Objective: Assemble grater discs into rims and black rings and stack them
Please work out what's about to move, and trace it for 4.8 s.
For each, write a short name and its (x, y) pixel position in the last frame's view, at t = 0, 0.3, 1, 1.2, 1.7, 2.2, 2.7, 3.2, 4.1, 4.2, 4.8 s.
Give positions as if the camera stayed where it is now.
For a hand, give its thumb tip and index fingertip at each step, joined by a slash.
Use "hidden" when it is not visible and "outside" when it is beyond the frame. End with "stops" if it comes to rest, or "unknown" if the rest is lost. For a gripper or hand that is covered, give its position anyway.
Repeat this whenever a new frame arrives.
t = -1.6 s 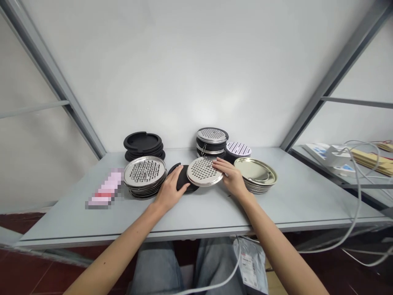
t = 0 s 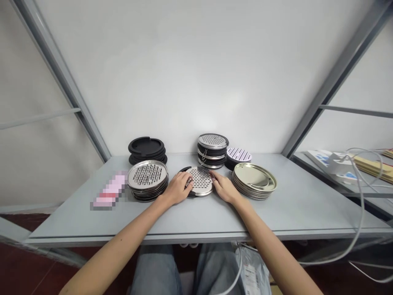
black ring holder: (191, 182) (191, 183) (195, 184) (195, 185) (195, 185) (195, 185) (195, 185) (197, 179) (197, 182) (198, 180) (200, 180)
left hand: (192, 183)/(194, 180) (194, 185)/(193, 175) (196, 199)/(193, 176) (195, 200)/(192, 176) (196, 202)/(192, 177) (196, 194)/(191, 177) (197, 192)/(193, 177) (188, 183)/(192, 177) stops
right hand: (213, 179)/(207, 171) (209, 181)/(208, 171) (205, 183)/(204, 171) (205, 185)/(203, 173) (205, 184)/(203, 172) (201, 191)/(201, 173) (203, 188)/(201, 173) (209, 181)/(208, 170) (210, 182)/(207, 172) (210, 181)/(208, 174) (213, 181)/(217, 162)

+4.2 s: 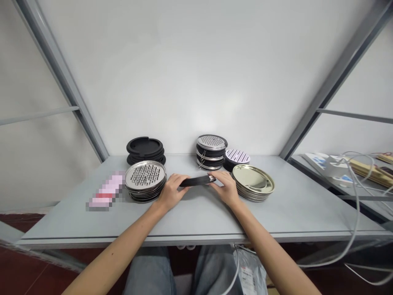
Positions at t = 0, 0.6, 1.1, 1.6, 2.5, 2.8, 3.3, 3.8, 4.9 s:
silver perforated tin assembly: (197, 178) (199, 175) (215, 160) (228, 125) (209, 135) stops
black ring holder: (196, 181) (198, 180) (214, 165) (226, 130) (208, 141) (208, 141) stops
left hand: (188, 185)/(190, 178) (186, 185)/(190, 180) (187, 184)/(184, 167) (189, 190)/(194, 189) (188, 189)/(193, 189) (187, 187)/(192, 185) (188, 187)/(190, 189) (188, 187)/(192, 188) (190, 190)/(193, 191)
right hand: (208, 182)/(207, 174) (212, 182)/(216, 163) (230, 174)/(224, 164) (233, 134)/(227, 130) (211, 146)/(208, 140) (213, 146)/(211, 141) (215, 146)/(212, 140) (211, 165)/(204, 158) (203, 185)/(199, 183)

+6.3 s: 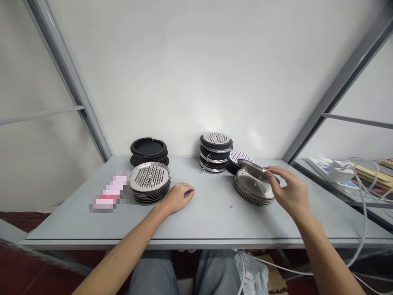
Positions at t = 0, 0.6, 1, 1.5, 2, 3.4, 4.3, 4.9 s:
gold rimmed metal tray: (257, 170) (201, 186) stops
thin white-purple grater disc: (241, 157) (241, 157) (238, 156) (238, 158) (238, 158) (233, 164) (199, 186) (198, 186)
left hand: (193, 192)/(196, 193) (193, 188)/(195, 188) (197, 202)/(193, 195) (197, 201)/(193, 195) (197, 201)/(193, 195) (196, 199)/(193, 193) (191, 194)/(193, 181) (194, 194)/(191, 188)
right hand: (266, 173)/(264, 172) (207, 199)/(203, 198) (238, 160)/(238, 157) (239, 163)/(239, 160) (238, 163)/(239, 162) (249, 168)/(239, 164) (206, 196)/(203, 190) (209, 196)/(204, 190)

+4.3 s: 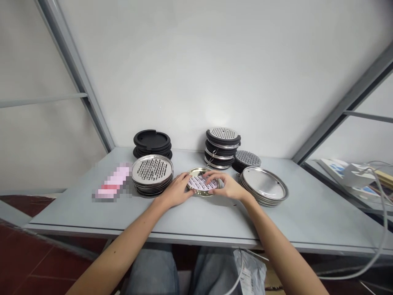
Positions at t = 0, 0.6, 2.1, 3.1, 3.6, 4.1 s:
left hand: (194, 190)/(196, 176) (196, 190)/(194, 183) (195, 189)/(194, 178) (199, 195)/(194, 175) stops
right hand: (209, 193)/(207, 186) (212, 192)/(208, 187) (208, 190)/(205, 183) (211, 186)/(210, 170) (210, 188)/(210, 174) (210, 189)/(210, 177)

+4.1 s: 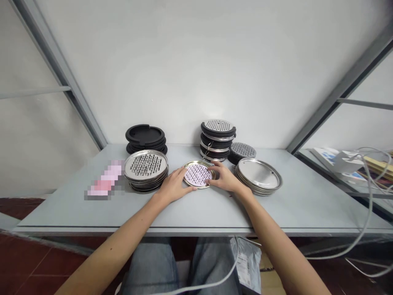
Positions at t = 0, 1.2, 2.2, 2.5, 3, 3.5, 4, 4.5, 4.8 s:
gold rimmed metal tray: (198, 175) (203, 182) stops
thin white-purple grater disc: (198, 175) (202, 183) stops
left hand: (196, 188)/(189, 169) (201, 194)/(198, 174) (203, 200)/(201, 175) stops
right hand: (206, 182)/(206, 170) (204, 172)/(203, 169) (204, 172)/(202, 170) (204, 173)/(201, 170) (203, 174)/(200, 171) (204, 172)/(202, 169) (203, 173)/(201, 171) (207, 172)/(204, 172) (206, 172)/(203, 172)

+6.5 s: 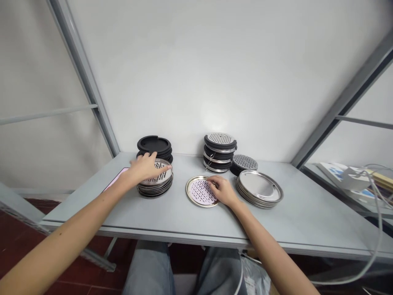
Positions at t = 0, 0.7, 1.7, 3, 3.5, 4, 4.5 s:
silver perforated rimmed lid: (155, 172) (154, 171) (155, 167) (202, 169) (204, 166) (205, 183) (203, 185)
left hand: (171, 166)/(157, 152) (170, 177)/(156, 155) (168, 172)/(157, 154) (208, 186)/(201, 154) (196, 175)/(188, 153) (198, 207)/(188, 177) (195, 202)/(190, 179)
right hand: (210, 182)/(205, 181) (210, 183)/(205, 182) (209, 183)/(206, 183) (217, 173)/(210, 171) (219, 177)/(216, 169) (224, 193)/(217, 185) (219, 199)/(213, 190)

